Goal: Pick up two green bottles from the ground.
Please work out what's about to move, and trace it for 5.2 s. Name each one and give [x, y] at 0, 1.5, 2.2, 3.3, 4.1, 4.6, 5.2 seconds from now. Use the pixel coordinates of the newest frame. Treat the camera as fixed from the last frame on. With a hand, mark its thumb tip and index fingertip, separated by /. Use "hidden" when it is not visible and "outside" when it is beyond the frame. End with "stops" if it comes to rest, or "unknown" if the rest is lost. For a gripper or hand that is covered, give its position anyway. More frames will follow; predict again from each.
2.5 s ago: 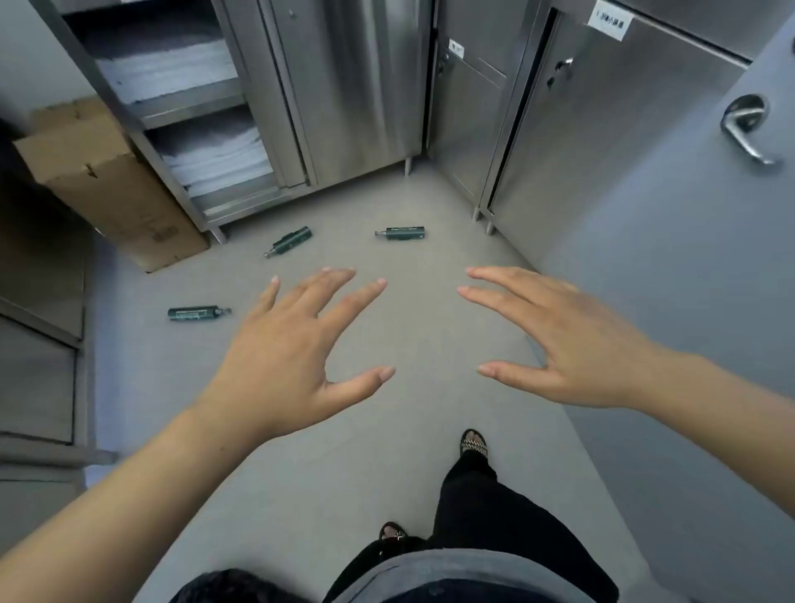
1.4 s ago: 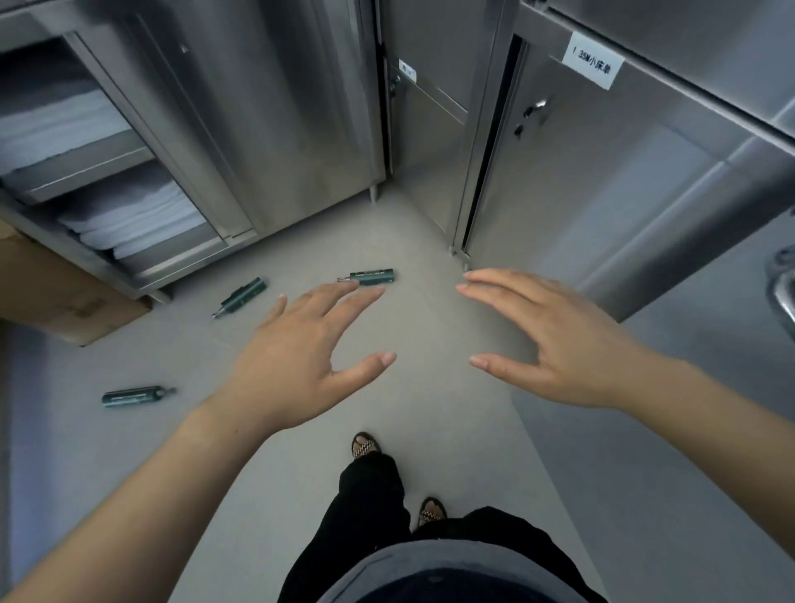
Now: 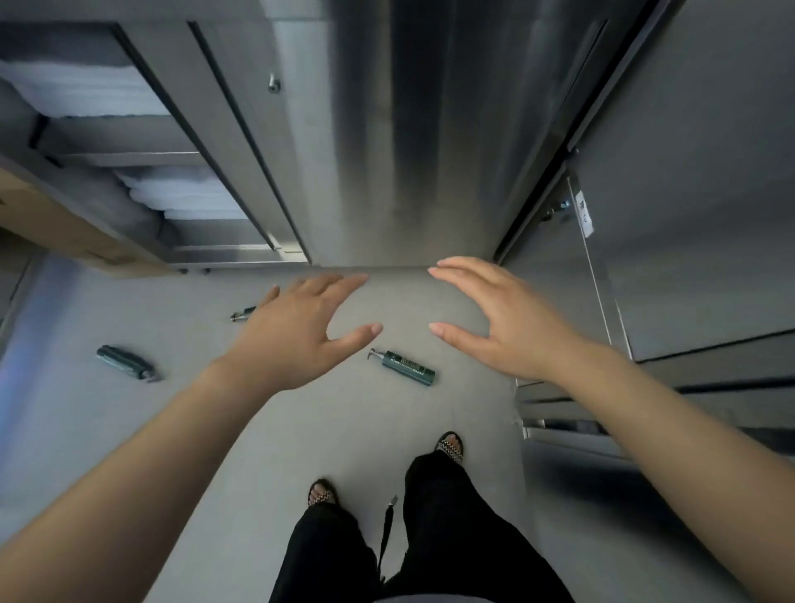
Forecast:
green pump bottle: [406, 367] [402, 366] [383, 373] [323, 319] [326, 311] [317, 324] [323, 326]
green pump bottle: [252, 311] [252, 311] [252, 311] [252, 311] [271, 318] [274, 337] [285, 345]
left hand: [377, 325]/[365, 275] [351, 372]/[347, 355] [340, 385]/[337, 363] [277, 326]/[270, 313] [293, 312]/[285, 308] [286, 333]/[269, 327] [294, 344]/[271, 332]
right hand: [429, 324]/[430, 271] [396, 371]/[393, 351] [376, 373]/[377, 351] [312, 319]/[310, 294] [316, 311]/[314, 290] [307, 326]/[302, 305] [312, 329]/[307, 307]

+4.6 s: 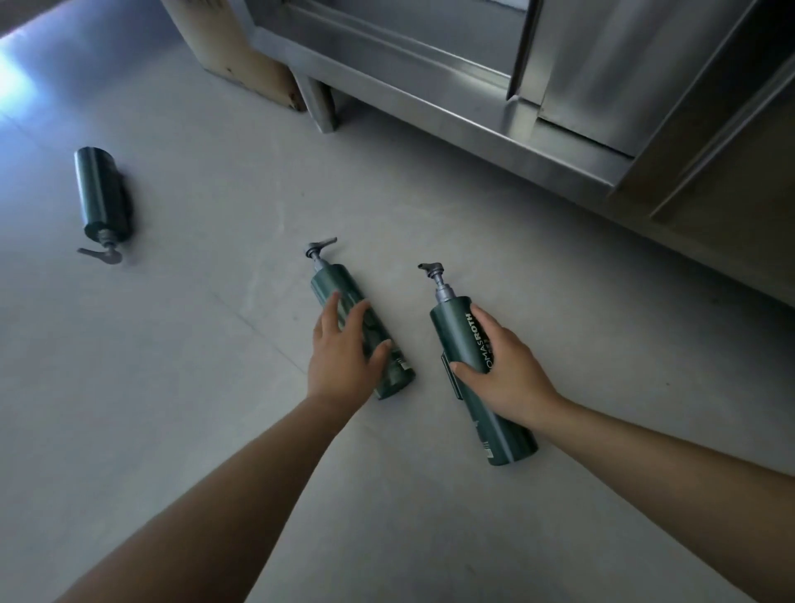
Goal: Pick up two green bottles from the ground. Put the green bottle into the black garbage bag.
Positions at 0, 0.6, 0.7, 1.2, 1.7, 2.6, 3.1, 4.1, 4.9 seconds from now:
green pump bottle: [359, 327] [368, 362] [370, 361] [352, 376] hidden hidden hidden hidden hidden
left hand: [390, 340]/[361, 299] [388, 382]/[356, 314] [397, 366]/[361, 303] [372, 387]/[346, 309] unknown

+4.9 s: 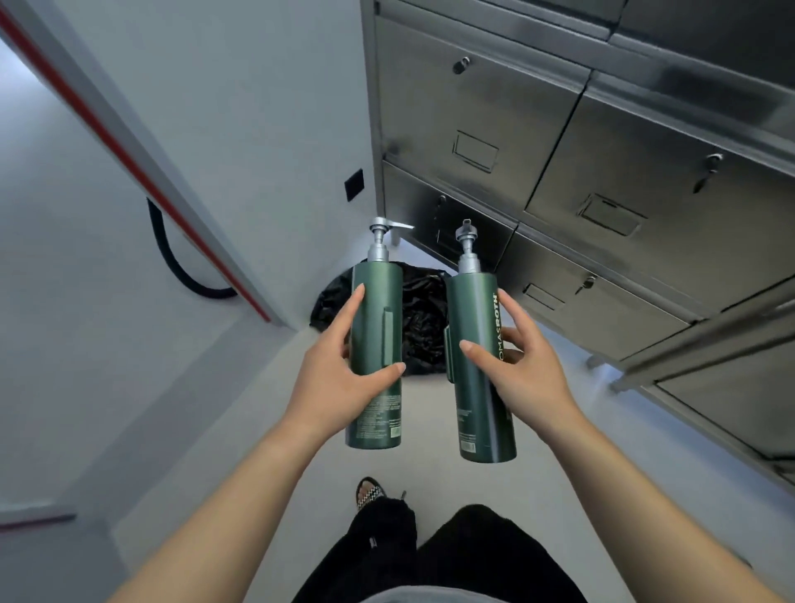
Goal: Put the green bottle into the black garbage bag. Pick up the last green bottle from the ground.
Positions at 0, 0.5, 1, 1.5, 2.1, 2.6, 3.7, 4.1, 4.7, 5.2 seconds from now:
green pump bottle: [479, 361] [491, 247] [454, 220] [408, 251] [414, 317] [421, 331] stops
green pump bottle: [375, 349] [387, 249] [375, 211] [358, 225] [382, 302] [393, 324] [398, 318] stops
left hand: [404, 370]/[362, 286] [414, 241]/[380, 177] [393, 200]/[375, 147] [362, 218]/[372, 178] [388, 302]/[393, 273] [397, 326]/[402, 300] [413, 270]/[423, 256] [426, 186]/[448, 175] [437, 208]/[484, 208] outside/[742, 599]
right hand: [462, 342]/[497, 284] [475, 222]/[501, 180] [439, 192]/[464, 165] [400, 224]/[433, 213] [410, 299]/[434, 293] [416, 317]/[437, 315] [432, 289]/[453, 290] [451, 211]/[487, 212] [427, 268]/[474, 291] outside

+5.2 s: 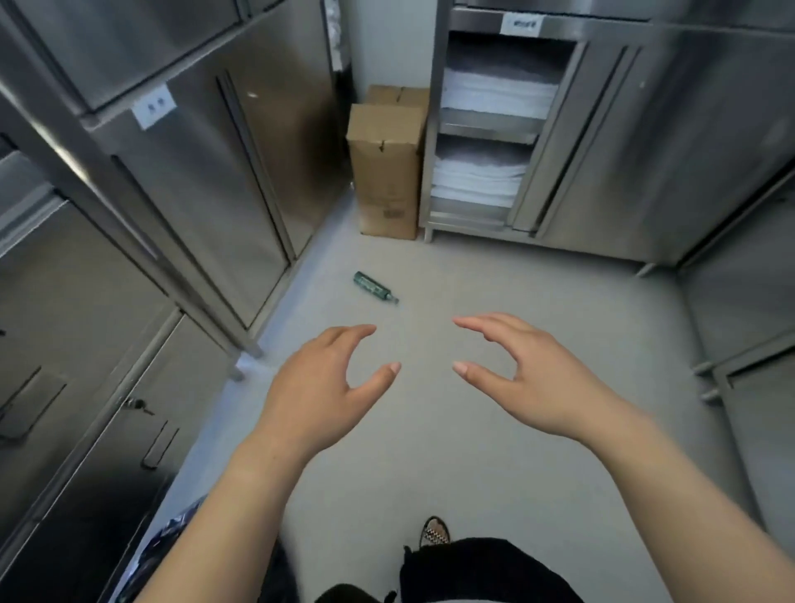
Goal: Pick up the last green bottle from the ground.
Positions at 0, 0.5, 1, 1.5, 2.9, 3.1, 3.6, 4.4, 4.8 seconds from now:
green pump bottle: [373, 286] [373, 286] [373, 286] [373, 286] [364, 270] [351, 228] [327, 121] [199, 336] [47, 498]
left hand: [396, 362]/[377, 322] [372, 226]/[358, 215] [328, 153]/[317, 152] [340, 166]/[326, 169] [350, 287]/[334, 282] [335, 243]/[316, 241] [309, 123]/[276, 123] [213, 402]/[157, 456] outside
right hand: [453, 366]/[446, 320] [404, 224]/[401, 203] [358, 148]/[357, 140] [367, 157]/[361, 153] [363, 271]/[360, 253] [352, 227]/[346, 208] [331, 116]/[316, 91] [222, 334]/[140, 309] [60, 504]/outside

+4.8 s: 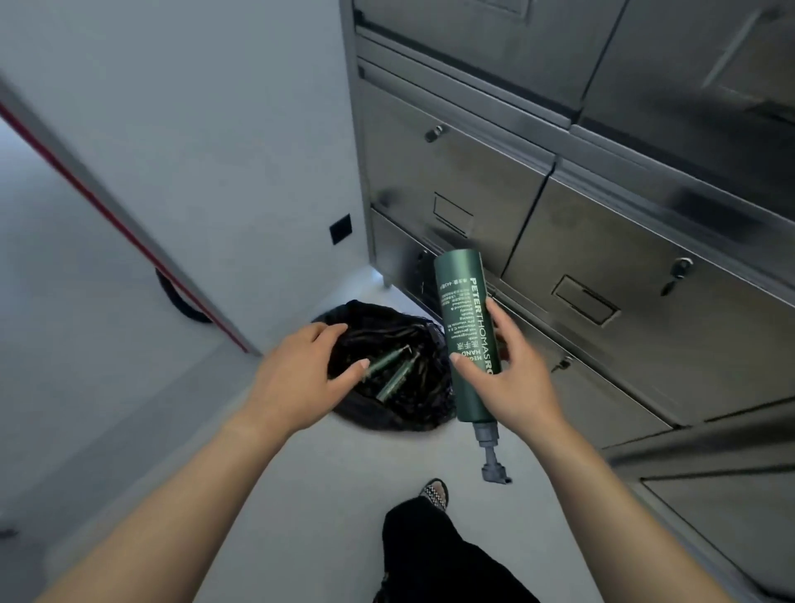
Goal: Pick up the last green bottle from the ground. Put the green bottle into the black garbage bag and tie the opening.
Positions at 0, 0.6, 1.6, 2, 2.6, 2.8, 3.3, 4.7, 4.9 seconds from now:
green pump bottle: [470, 339] [406, 207] [391, 347] [390, 359] stops
left hand: [368, 359]/[346, 321] [349, 243]/[345, 223] [373, 346]/[378, 333] [377, 355]/[382, 342] [378, 360]/[384, 348] [388, 362]/[393, 350] [407, 370]/[413, 357] [414, 377]/[415, 377] [407, 367]/[408, 366]
right hand: [452, 357]/[487, 294] [408, 252]/[441, 209] [391, 357]/[411, 342] [393, 365]/[410, 349] [404, 365]/[418, 351] [424, 366]/[439, 355] [428, 385]/[448, 378] [427, 368]/[434, 362] [412, 369]/[425, 353]

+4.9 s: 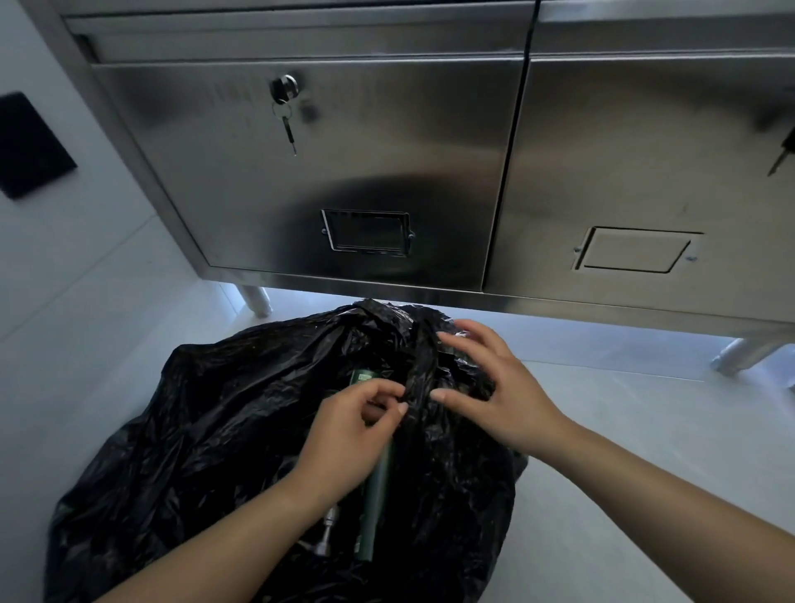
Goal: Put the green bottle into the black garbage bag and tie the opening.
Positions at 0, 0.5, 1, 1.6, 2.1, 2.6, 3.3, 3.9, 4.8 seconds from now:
black garbage bag: [298, 460] [293, 474] [280, 472] [281, 468] [273, 469] [283, 457] [279, 460] [293, 449] [272, 435]
left hand: [405, 407]/[411, 400] [263, 413]/[270, 403] [316, 399]/[321, 397] [224, 415]/[229, 413] [232, 416]/[235, 409] [260, 408]/[262, 401] [228, 431]/[231, 423] [172, 406]/[170, 399] [200, 357]/[201, 333]
right hand: [432, 392]/[433, 332] [305, 433]/[307, 406] [345, 409]/[349, 367] [235, 457]/[249, 426] [246, 445]/[239, 392] [226, 471]/[243, 399] [242, 438]/[228, 423] [235, 416]/[226, 408] [304, 394]/[295, 379]

